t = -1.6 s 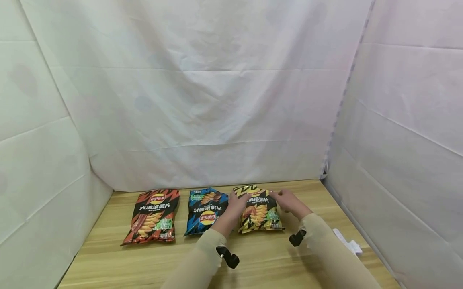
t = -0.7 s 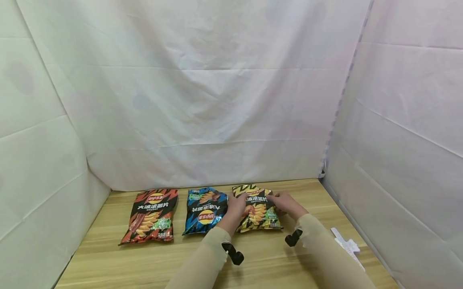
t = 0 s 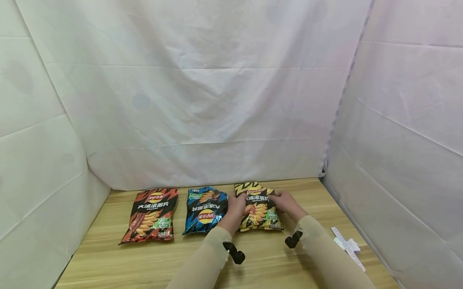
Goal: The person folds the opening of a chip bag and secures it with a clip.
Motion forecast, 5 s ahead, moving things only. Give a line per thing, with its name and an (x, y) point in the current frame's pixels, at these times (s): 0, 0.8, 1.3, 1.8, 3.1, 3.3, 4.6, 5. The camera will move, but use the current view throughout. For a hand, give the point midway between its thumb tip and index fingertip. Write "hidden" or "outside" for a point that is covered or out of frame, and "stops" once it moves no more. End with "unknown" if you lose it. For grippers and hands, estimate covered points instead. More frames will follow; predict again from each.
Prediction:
yellow and black chip bag: (258, 207) (259, 207) (258, 206) (258, 207) (242, 208) (237, 207) (225, 217) (223, 227)
left hand: (239, 195) (243, 195) (247, 195) (247, 196) (231, 200) (226, 202) (205, 217) (210, 225)
right hand: (272, 201) (271, 196) (272, 195) (272, 196) (259, 199) (256, 200) (244, 212) (241, 223)

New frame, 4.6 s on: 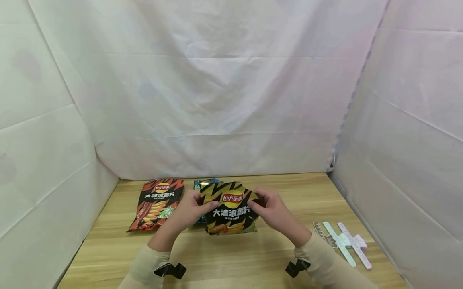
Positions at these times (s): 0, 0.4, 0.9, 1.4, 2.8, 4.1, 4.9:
yellow and black chip bag: (230, 210) (228, 220) stops
left hand: (210, 209) (215, 218) (215, 218) (217, 201) (235, 206) (232, 206) (236, 209)
right hand: (249, 205) (246, 216) (246, 216) (246, 216) (252, 214) (253, 215) (249, 217)

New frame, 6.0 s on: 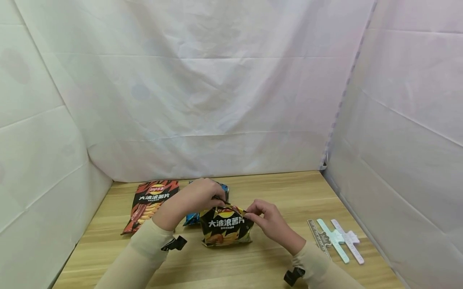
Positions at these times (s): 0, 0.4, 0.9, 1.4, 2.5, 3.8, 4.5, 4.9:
transparent gray bag clip: (320, 238) (320, 238) (320, 238) (320, 238) (299, 221) (247, 213) (243, 211) (243, 209)
right hand: (246, 217) (244, 216) (266, 215) (325, 238) (303, 219) (254, 215) (247, 212) (247, 211)

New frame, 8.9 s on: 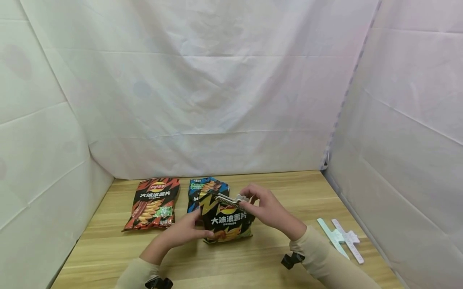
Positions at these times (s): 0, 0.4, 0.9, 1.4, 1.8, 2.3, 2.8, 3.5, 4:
yellow and black chip bag: (226, 218) (226, 219) (226, 219) (227, 218) (233, 211) (243, 202) (250, 197) (262, 192) (273, 187)
transparent gray bag clip: (233, 201) (232, 201) (229, 201) (233, 201) (242, 192) (252, 180) (258, 173) (267, 168) (276, 166)
left hand: (210, 219) (216, 230) (219, 233) (220, 232) (224, 231) (228, 226) (237, 218) (256, 205) (265, 196)
right hand: (239, 203) (239, 204) (239, 204) (240, 203) (245, 191) (256, 177) (261, 169) (270, 165) (279, 162)

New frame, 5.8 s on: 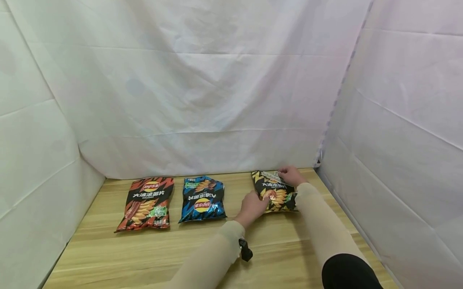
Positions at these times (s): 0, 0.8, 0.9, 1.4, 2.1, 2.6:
left hand: (266, 200) (266, 200) (266, 200) (267, 200) (254, 189) (237, 188)
right hand: (280, 174) (279, 177) (280, 177) (282, 172) (265, 175) (255, 186)

